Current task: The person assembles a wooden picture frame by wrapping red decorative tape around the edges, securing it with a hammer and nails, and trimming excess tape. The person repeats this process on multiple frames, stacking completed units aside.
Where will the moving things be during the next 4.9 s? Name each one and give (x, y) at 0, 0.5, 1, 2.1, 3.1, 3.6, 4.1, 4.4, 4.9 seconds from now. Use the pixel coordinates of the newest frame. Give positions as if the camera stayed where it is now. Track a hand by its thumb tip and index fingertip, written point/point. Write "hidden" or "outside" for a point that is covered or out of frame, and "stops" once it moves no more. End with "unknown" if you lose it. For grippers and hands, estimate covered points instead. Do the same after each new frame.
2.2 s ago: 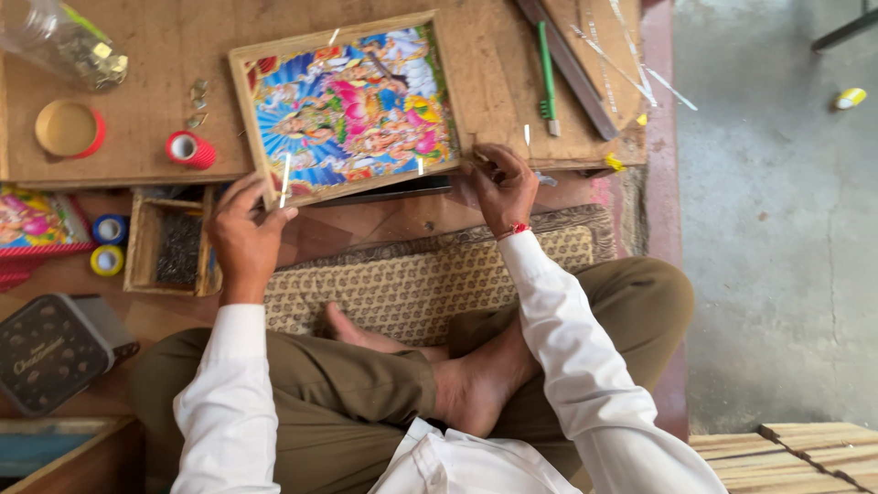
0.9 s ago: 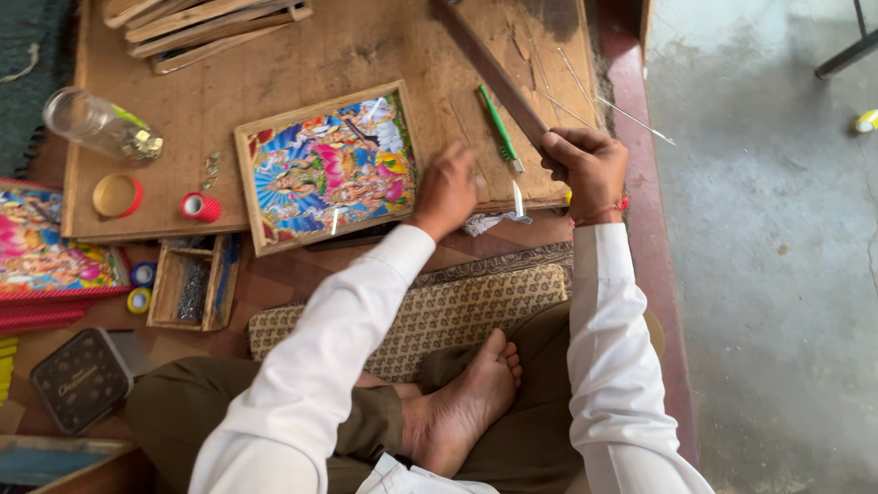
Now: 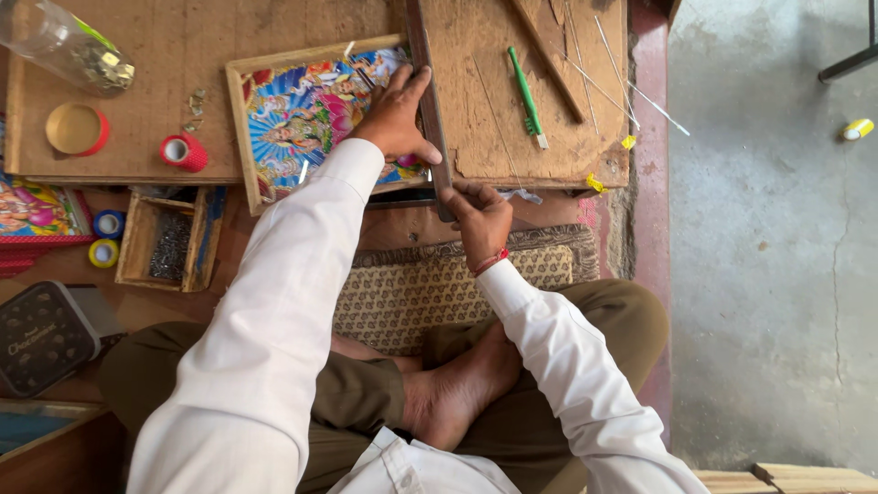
long brown straightedge bar: (429, 107) (432, 118) (432, 118) (434, 122) (429, 117) (430, 121) (433, 127) (434, 128) (422, 90)
green-handled glass cutter: (527, 96) (524, 82) (616, 85) (474, 197) hidden hidden (458, 63) (473, 174) (444, 192)
left hand: (442, 164)/(431, 58) (443, 167)/(429, 60) (443, 168)/(428, 58) (449, 163)/(433, 57) (450, 170)/(436, 55) (450, 172)/(438, 51) (449, 172)/(438, 61) (450, 167)/(436, 59) (445, 158)/(421, 75)
right hand: (452, 188)/(456, 183) (520, 102)/(538, 104) (626, 75)/(614, 87) (470, 195)/(468, 172) unknown

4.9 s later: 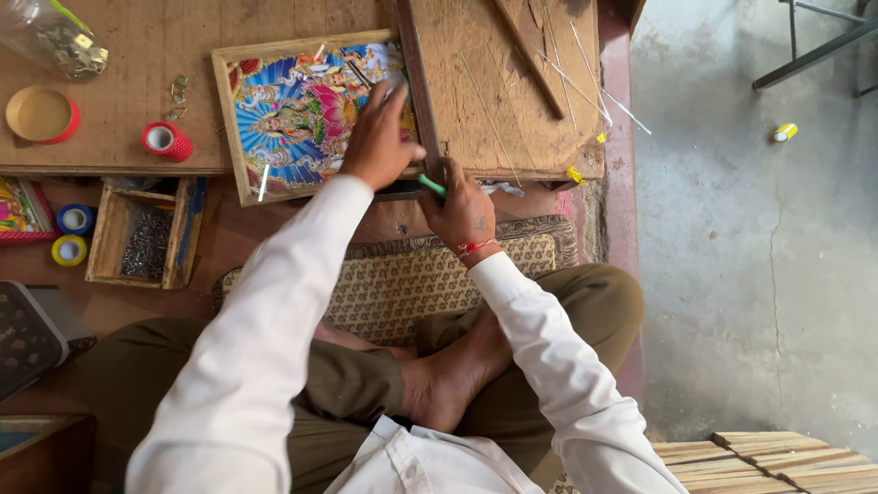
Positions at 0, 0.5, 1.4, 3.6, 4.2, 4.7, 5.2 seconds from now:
long brown straightedge bar: (418, 82) (472, 74) (458, 77) stops
green-handled glass cutter: (432, 184) (475, 145) (492, 157) outside outside (559, 51) (448, 165)
clear glass sheet: (318, 117) (327, 113) (321, 111) outside outside (378, 19) (322, 111)
left hand: (430, 152)/(408, 71) (295, 206)/(258, 172) (299, 190)/(263, 165) unknown
right hand: (423, 186)/(446, 167) (454, 154)/(459, 156) (470, 149)/(467, 155) outside outside (522, 60)/(519, 55) (450, 175)/(450, 138)

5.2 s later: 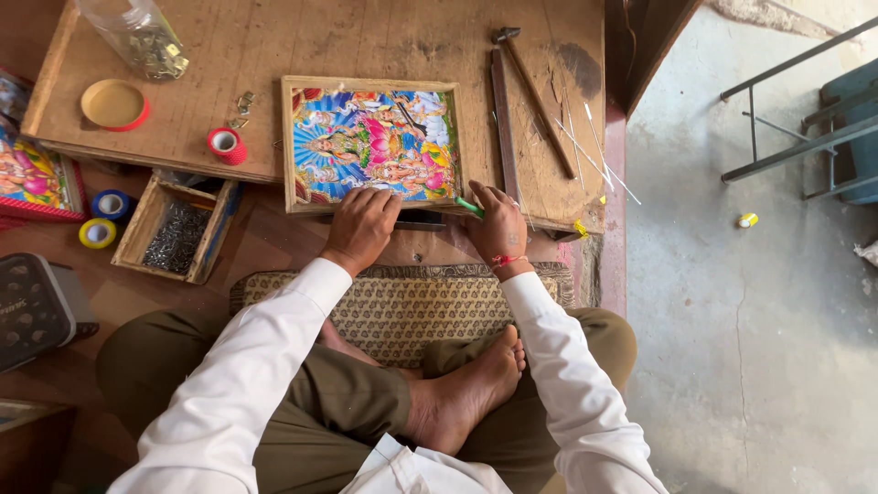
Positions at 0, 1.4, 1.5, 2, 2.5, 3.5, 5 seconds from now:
green-handled glass cutter: (471, 207) (533, 157) (547, 143) (544, 156) stops
left hand: (387, 204)/(394, 193) (317, 212)/(303, 182) (317, 213)/(301, 180) (318, 216)/(300, 183) (318, 211)/(302, 179) (320, 205)/(317, 192) (248, 151)/(235, 135)
right hand: (468, 217)/(473, 184) (507, 167)/(522, 151) (537, 154)/(548, 127) (518, 184)/(523, 171) (489, 177)/(499, 160) (465, 194)/(480, 167) (431, 251)/(439, 232)

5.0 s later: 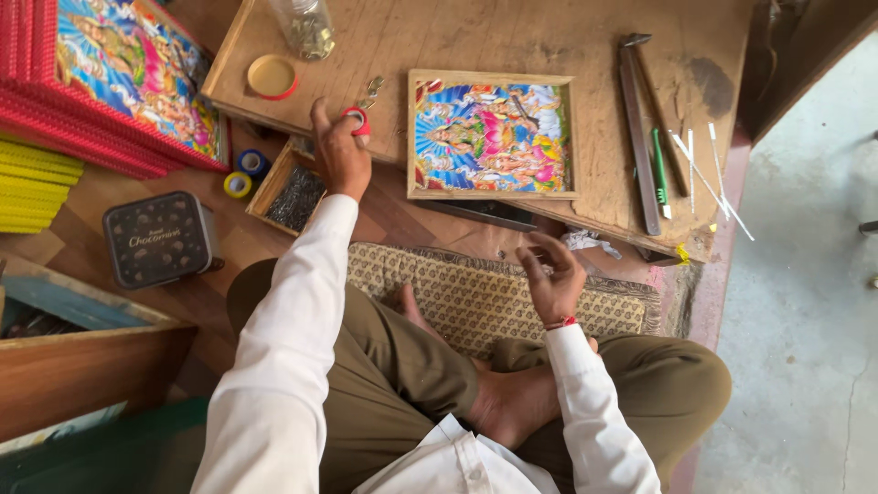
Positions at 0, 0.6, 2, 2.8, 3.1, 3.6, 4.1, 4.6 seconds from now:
roll of red polka-dot tape: (355, 123) (474, 247) (377, 221) (383, 220) (385, 214) (386, 211) (385, 221) (395, 217)
left hand: (370, 131)/(363, 115) (468, 264)/(463, 244) (404, 217)/(395, 208) (410, 221)/(398, 208) (410, 212)/(400, 204) (408, 211)/(399, 204) (406, 211)/(400, 209) (413, 203)/(407, 203)
right hand: (520, 251)/(530, 234) (489, 252)/(486, 237) (582, 214)/(581, 219) (586, 211)/(587, 213) (589, 210)/(592, 214) (587, 210)/(590, 215) (582, 210)/(597, 211) (589, 206)/(598, 200)

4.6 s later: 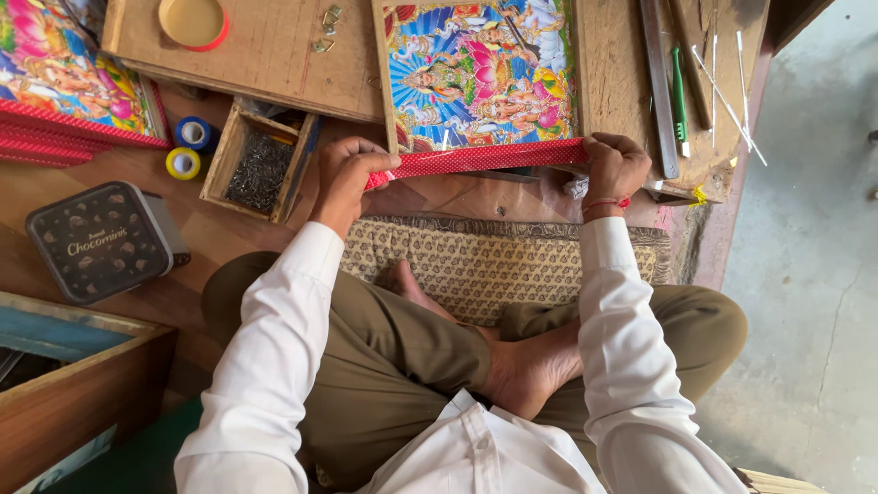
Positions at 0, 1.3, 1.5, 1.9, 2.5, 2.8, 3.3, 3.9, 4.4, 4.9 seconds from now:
wooden picture frame with colorful deity print: (479, 77) (477, 74) (476, 78) (477, 75) (477, 71) (480, 72) (533, 84) (576, 85) (491, 179) (484, 189)
roll of red polka-dot tape: (376, 177) hidden hidden hidden hidden (394, 177) (425, 189) (538, 249) (634, 210) hidden
left hand: (395, 158)/(388, 158) (387, 158)/(372, 120) (408, 156)/(400, 130) (425, 168)/(408, 124) (421, 166)/(408, 118) (399, 162)/(407, 120) (443, 163)/(427, 128) (482, 150)/(458, 73) (432, 178)/(365, 146) (417, 171)/(385, 151)
right hand: (592, 141)/(602, 132) (546, 144)/(563, 133) (547, 146)/(567, 108) (544, 154)/(563, 111) (559, 151)/(563, 110) (571, 150)/(560, 110) (606, 128)/(604, 90) (576, 151)/(573, 130) (546, 187)/(524, 157) (515, 191)/(514, 156)

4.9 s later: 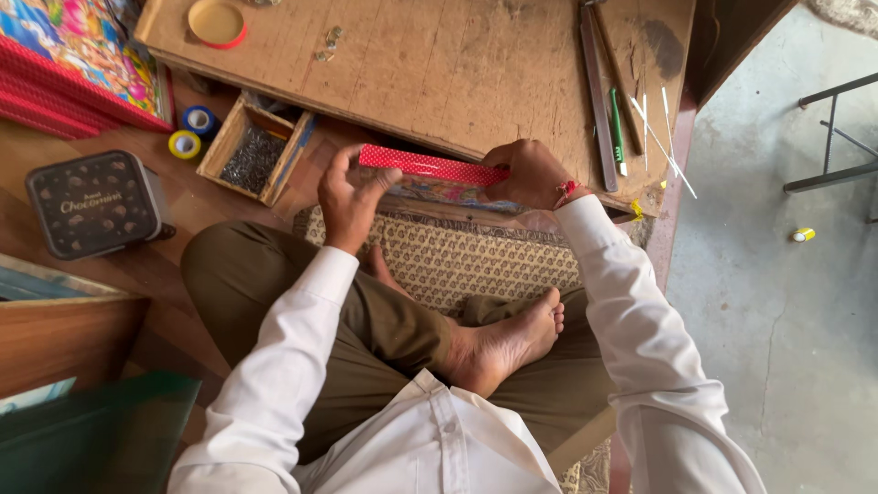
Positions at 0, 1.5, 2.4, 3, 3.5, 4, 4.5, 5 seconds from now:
wooden picture frame with colorful deity print: (453, 184) (466, 195) (448, 195) (448, 193) (451, 193) (447, 182) (455, 119) (458, 105)
roll of red polka-dot tape: hidden (574, 202) (559, 203) (563, 209) (565, 204) (575, 201) (518, 236) (496, 214)
left hand: (397, 172)/(370, 153) (382, 161)/(380, 145) (542, 211)/(551, 189) (544, 202)/(538, 197) (388, 177)/(381, 159) (370, 162)/(355, 132) (405, 180)/(405, 186) (408, 139)/(407, 146)
right hand: (481, 198)/(481, 169) (433, 191)/(435, 173) (567, 197)/(563, 186) (562, 194)/(573, 186) (566, 186)/(577, 176) (489, 182)/(491, 169) (525, 147)/(516, 153) (513, 173)/(497, 172)

